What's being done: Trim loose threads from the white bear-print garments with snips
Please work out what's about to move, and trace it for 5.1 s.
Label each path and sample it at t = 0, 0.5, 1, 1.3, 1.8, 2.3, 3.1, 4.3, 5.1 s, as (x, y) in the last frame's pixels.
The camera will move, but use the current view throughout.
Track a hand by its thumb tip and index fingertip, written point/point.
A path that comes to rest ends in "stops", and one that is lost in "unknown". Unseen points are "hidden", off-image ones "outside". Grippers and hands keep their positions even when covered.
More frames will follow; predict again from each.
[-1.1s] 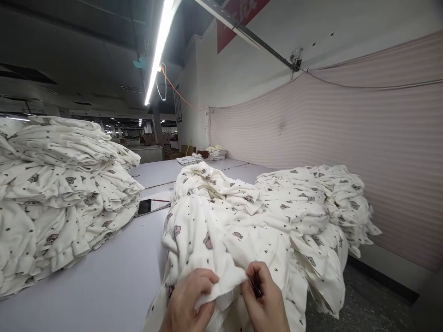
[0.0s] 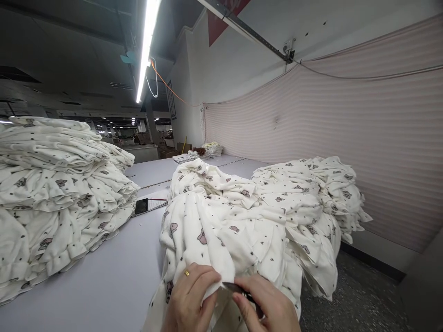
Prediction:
black thread snips: (243, 294) (240, 289) (228, 276) (226, 286) (261, 266) (247, 280) (238, 283) (240, 281) (235, 270)
bundle of white bear-print garments: (221, 247) (218, 245) (214, 244) (215, 242) (216, 242) (222, 236) (222, 239) (219, 241) (220, 236)
left hand: (207, 283)/(221, 280) (211, 268)/(216, 275) (207, 275)/(209, 279) (210, 275)/(212, 278) (162, 243)/(163, 242) (214, 251)/(214, 260) (205, 275)/(218, 282) (212, 265)/(206, 268) (212, 257)/(212, 263)
right hand: (238, 292)/(232, 285) (226, 277)/(219, 266) (213, 273)/(214, 275) (217, 287)/(212, 279) (248, 262)/(250, 259) (238, 273)/(246, 257) (233, 288)/(227, 280) (227, 280)/(225, 267) (221, 265)/(221, 266)

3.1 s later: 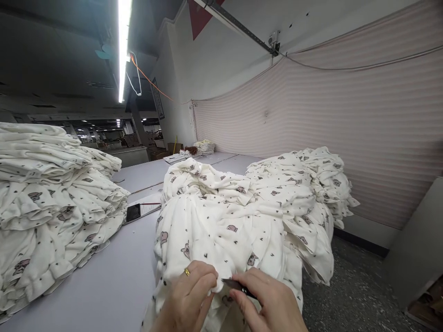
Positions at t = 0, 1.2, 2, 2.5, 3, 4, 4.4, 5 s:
black thread snips: (239, 287) (241, 285) (236, 272) (235, 271) (252, 274) (217, 283) (214, 280) (202, 273)
bundle of white bear-print garments: (220, 242) (217, 244) (218, 239) (220, 235) (222, 231) (204, 239) (200, 238) (204, 232)
left hand: (204, 283)/(219, 289) (211, 271)/(205, 275) (211, 262)/(212, 268) (219, 266)/(223, 271) (228, 265)/(232, 255) (172, 282)/(178, 288) (170, 278)/(177, 284) (185, 251)/(187, 263)
right hand: (235, 293)/(228, 285) (228, 285)/(225, 271) (221, 270)/(221, 271) (225, 266)/(220, 278) (246, 260)/(241, 263) (207, 283)/(203, 275) (203, 279)/(199, 279) (192, 272)/(194, 259)

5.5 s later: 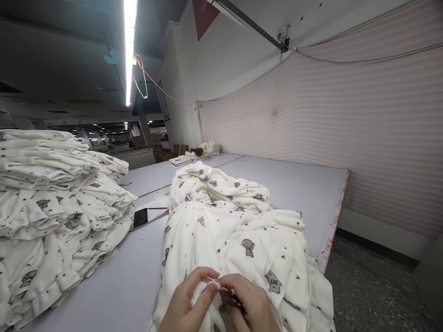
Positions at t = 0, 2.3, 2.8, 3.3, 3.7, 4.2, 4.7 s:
black thread snips: (235, 299) (262, 274) (286, 262) (266, 271) (265, 276) (257, 261) (247, 255)
bundle of white bear-print garments: (228, 247) (240, 238) stops
left hand: (214, 280)/(218, 278) (205, 231)/(209, 229) (240, 259)/(244, 269) (236, 270)/(240, 274) (230, 270)/(238, 275) (231, 254)/(232, 261) (234, 259)/(234, 260)
right hand: (230, 305)/(217, 292) (254, 273)/(242, 261) (273, 259)/(271, 250) (258, 272)/(255, 266) (256, 271)/(247, 270) (249, 261)/(244, 256) (239, 251)/(237, 260)

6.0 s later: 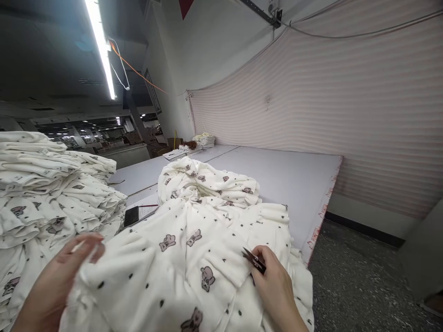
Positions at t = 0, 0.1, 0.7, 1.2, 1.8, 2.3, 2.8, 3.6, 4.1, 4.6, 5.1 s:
black thread snips: (255, 261) (252, 265) (238, 272) (219, 282) (224, 274) (223, 275) (219, 263) (217, 270) (217, 270) (242, 248) (226, 246)
bundle of white bear-print garments: (211, 247) (217, 245) (218, 241) (216, 243) (216, 243) (216, 241) (215, 240) (213, 240) (213, 239) (204, 244) (203, 246)
left hand: (108, 236)/(118, 245) (153, 254)/(155, 251) (198, 266)/(200, 268) (190, 266)/(191, 267) (185, 271)/(180, 279) (189, 267)/(194, 262) (198, 264)/(199, 271) (196, 263)/(196, 273) (200, 262)/(203, 267) unknown
right hand: (252, 262)/(252, 257) (253, 266)/(246, 257) (230, 266)/(225, 266) (216, 286)/(211, 268) (221, 272)/(213, 268) (216, 271)/(203, 262) (207, 265)/(207, 264) (205, 273)/(201, 270) (204, 270)/(198, 267) (235, 245)/(236, 254) (221, 244)/(215, 238)

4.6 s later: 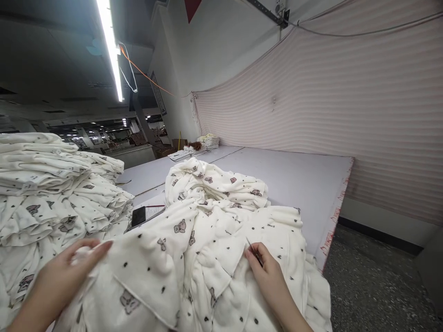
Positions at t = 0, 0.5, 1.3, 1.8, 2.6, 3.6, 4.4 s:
black thread snips: (255, 253) (239, 250) (229, 265) (209, 279) (229, 273) (226, 266) (238, 268)
bundle of white bear-print garments: (215, 247) (214, 249) (207, 244) (210, 245) (209, 240) stops
right hand: (247, 249)/(248, 259) (233, 248)/(226, 241) (218, 260)/(215, 264) (196, 275)/(197, 276) (215, 265)/(216, 262) (216, 261)/(211, 262) (225, 264)/(221, 265)

